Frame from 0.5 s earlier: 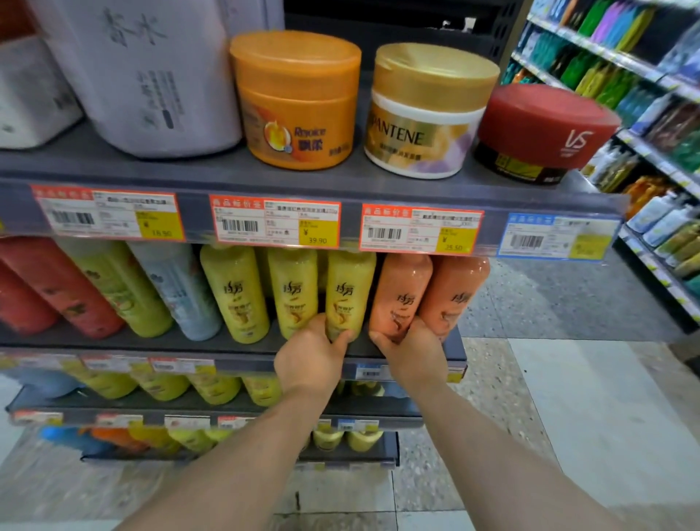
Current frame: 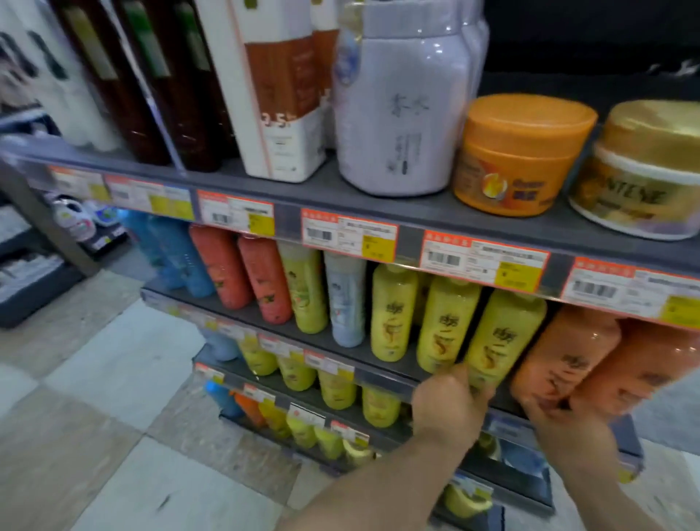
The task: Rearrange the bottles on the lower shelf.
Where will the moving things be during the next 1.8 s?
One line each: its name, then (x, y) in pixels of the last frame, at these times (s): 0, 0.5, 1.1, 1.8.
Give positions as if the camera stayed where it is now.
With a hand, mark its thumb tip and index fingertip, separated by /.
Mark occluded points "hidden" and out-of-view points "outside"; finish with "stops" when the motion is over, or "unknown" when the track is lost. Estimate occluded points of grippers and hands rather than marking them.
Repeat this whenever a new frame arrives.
left hand: (492, 384)/(471, 378) (356, 348)/(342, 324) (213, 291)/(205, 271) (147, 275)/(132, 259)

